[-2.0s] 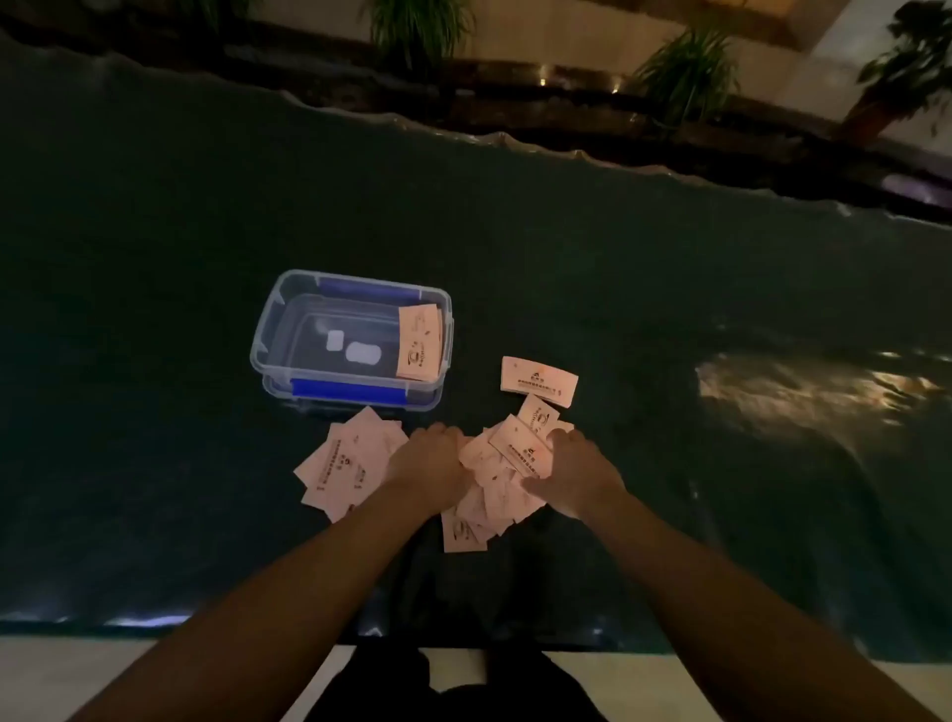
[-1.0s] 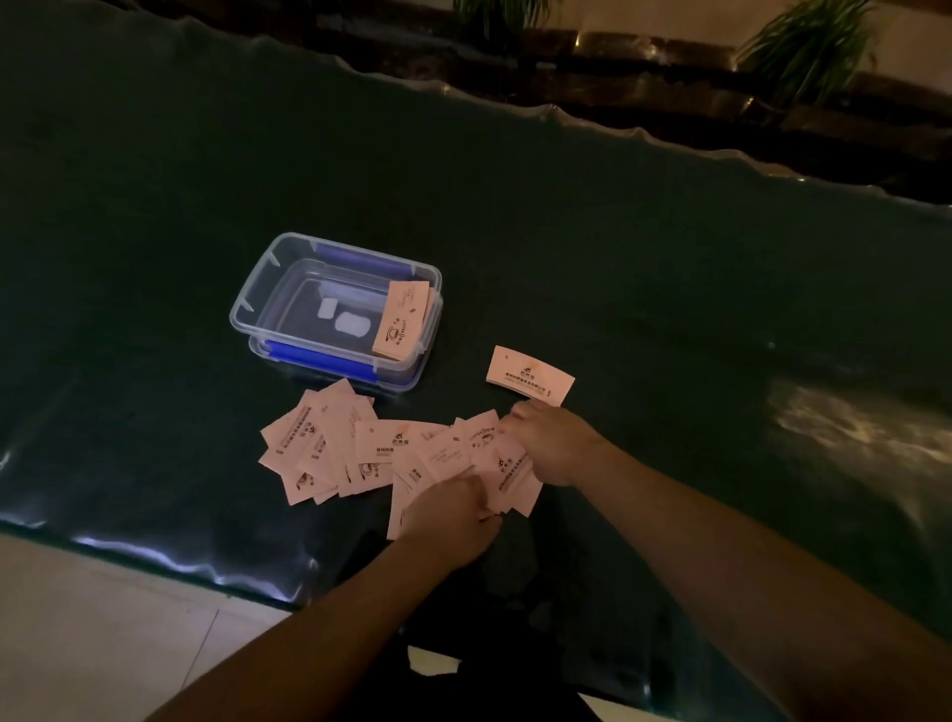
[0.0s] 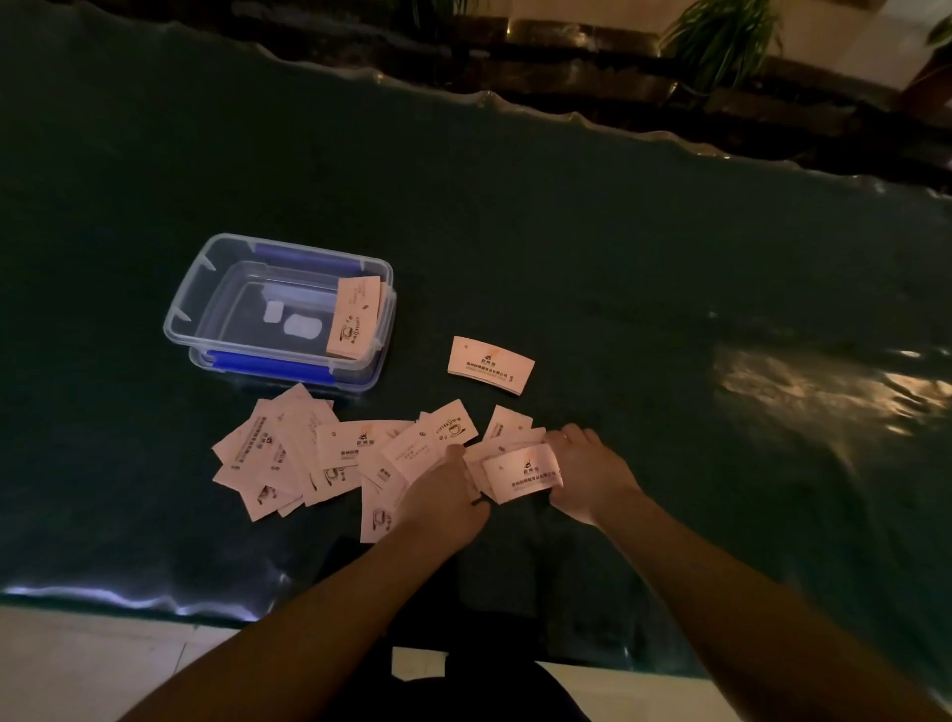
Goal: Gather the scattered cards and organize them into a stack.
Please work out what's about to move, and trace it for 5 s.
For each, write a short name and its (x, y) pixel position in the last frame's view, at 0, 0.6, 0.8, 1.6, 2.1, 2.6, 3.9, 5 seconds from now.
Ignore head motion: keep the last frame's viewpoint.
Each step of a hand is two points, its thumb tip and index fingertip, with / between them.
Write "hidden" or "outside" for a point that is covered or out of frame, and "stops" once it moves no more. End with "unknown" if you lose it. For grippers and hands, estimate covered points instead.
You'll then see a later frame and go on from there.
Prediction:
bunch of pink printed cards: (513, 466) (506, 463) (519, 455) (510, 445) (509, 452) (419, 470) (434, 481) (413, 467)
left hand: (484, 494)/(468, 448) (496, 496)/(479, 448) (499, 496)/(480, 445) (519, 473)/(508, 451) (493, 511)/(486, 487) (457, 525)/(452, 533) (439, 507)/(415, 500) (393, 498)/(371, 475)
right hand: (553, 495)/(546, 436) (532, 487)/(514, 430) (529, 494)/(539, 436) (499, 457)/(526, 453) (505, 438)/(514, 430) (437, 448)/(417, 426) (494, 471)/(422, 451) (414, 478)/(428, 438)

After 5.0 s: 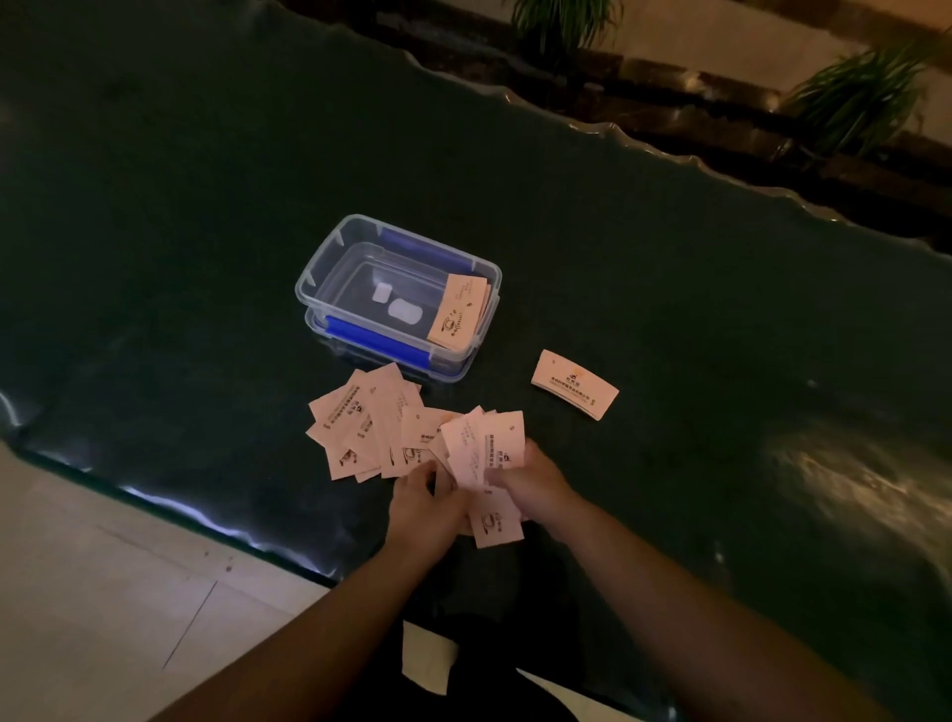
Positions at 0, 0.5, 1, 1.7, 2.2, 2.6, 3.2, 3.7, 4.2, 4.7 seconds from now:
bunch of pink printed cards: (485, 464) (486, 461) (483, 459) (444, 434) (428, 427) (413, 424) (428, 431) (442, 433) (408, 414) (406, 424)
left hand: (465, 489)/(444, 463) (493, 487)/(480, 449) (488, 475)/(480, 446) (411, 452)/(377, 432) (409, 451)/(370, 424) (412, 443)/(386, 426) (429, 452)/(417, 424) (402, 432)/(396, 413) (403, 434)/(396, 410) (383, 445)/(379, 421)
right hand: (485, 476)/(501, 441) (482, 479)/(501, 455) (479, 473)/(505, 431) (446, 452)/(447, 406) (429, 442)/(450, 395) (403, 438)/(443, 396) (417, 438)/(455, 405) (434, 434)/(466, 416) (400, 414)/(424, 394) (397, 422)/(431, 397)

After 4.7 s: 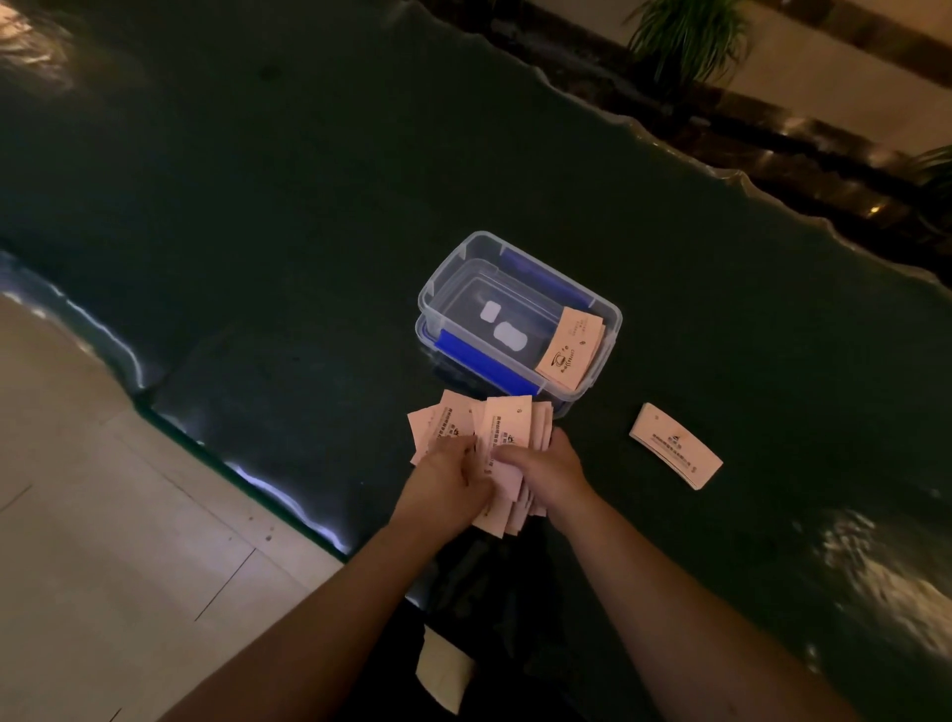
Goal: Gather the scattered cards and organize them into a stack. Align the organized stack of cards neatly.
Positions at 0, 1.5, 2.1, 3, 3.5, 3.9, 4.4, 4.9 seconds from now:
bunch of pink printed cards: (503, 454) (488, 467) (536, 475) (638, 471) (701, 460) (693, 440) (682, 438) (681, 440)
left hand: (482, 473)/(478, 446) (477, 453)/(484, 432) (539, 460)/(520, 415) (646, 454)/(636, 435) (708, 470)/(671, 442) (683, 419)/(659, 415) (677, 417)/(662, 421) (685, 428)/(668, 423)
right hand: (494, 450)/(526, 428) (486, 450)/(511, 432) (534, 465)/(554, 440) (683, 478)/(675, 462) (722, 477)/(734, 470) (708, 437)/(715, 444) (712, 434)/(710, 448) (716, 450)/(711, 456)

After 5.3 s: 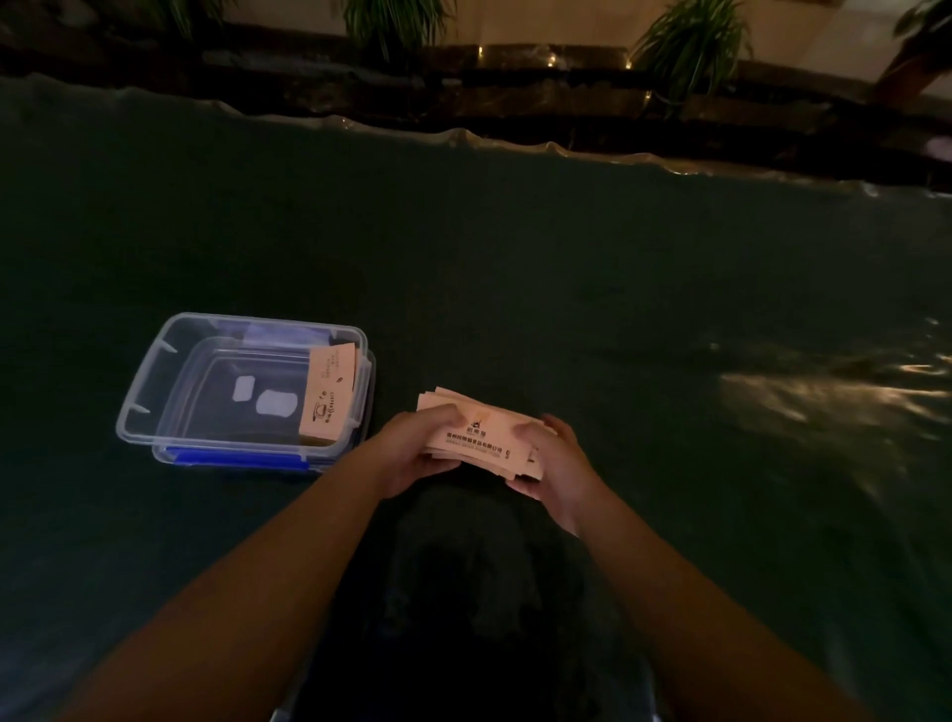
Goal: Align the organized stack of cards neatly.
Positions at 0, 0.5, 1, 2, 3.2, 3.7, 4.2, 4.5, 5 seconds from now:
bunch of pink printed cards: (480, 435) (472, 464) (448, 480) (448, 476) (438, 476) (449, 471) (477, 485) (475, 494) (478, 484)
left hand: (465, 423)/(466, 419) (456, 444)/(445, 406) (440, 530)/(442, 431) (474, 531)/(444, 434) (451, 533)/(434, 442) (454, 530)/(463, 464) (450, 541)/(438, 455) (449, 547)/(435, 443) (459, 527)/(438, 434)
right hand: (509, 434)/(528, 421) (484, 497)/(475, 443) (456, 537)/(462, 449) (446, 537)/(462, 438) (446, 543)/(448, 448) (452, 541)/(488, 456) (497, 546)/(508, 453) (496, 545)/(515, 442) (496, 530)/(528, 432)

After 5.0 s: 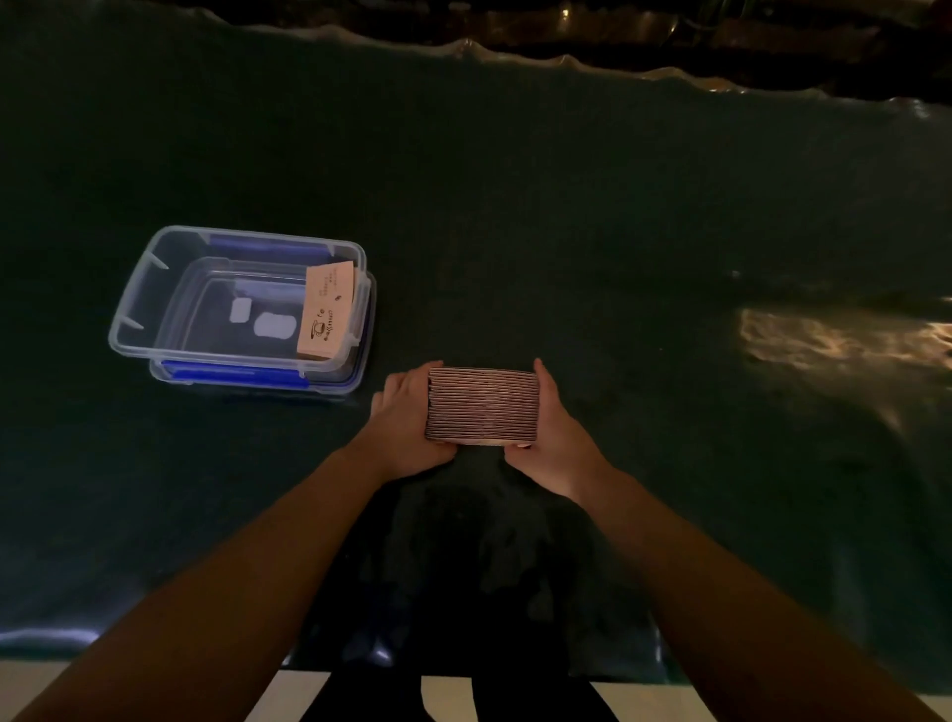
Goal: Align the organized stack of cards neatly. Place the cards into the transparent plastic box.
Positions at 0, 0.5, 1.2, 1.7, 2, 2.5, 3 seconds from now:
bunch of pink printed cards: (482, 406) (484, 405) (484, 404) (474, 390) (433, 350) (252, 278) (214, 255)
left hand: (462, 448)/(441, 357) (470, 447)/(439, 355) (468, 447)/(436, 368) (456, 438)/(440, 356) (408, 405)/(389, 315) (222, 289)/(245, 252) (189, 239)/(206, 232)
right hand: (501, 452)/(535, 354) (505, 451)/(540, 360) (506, 447)/(529, 375) (496, 443)/(511, 366) (458, 425)/(474, 318) (247, 328)/(301, 254) (210, 251)/(239, 245)

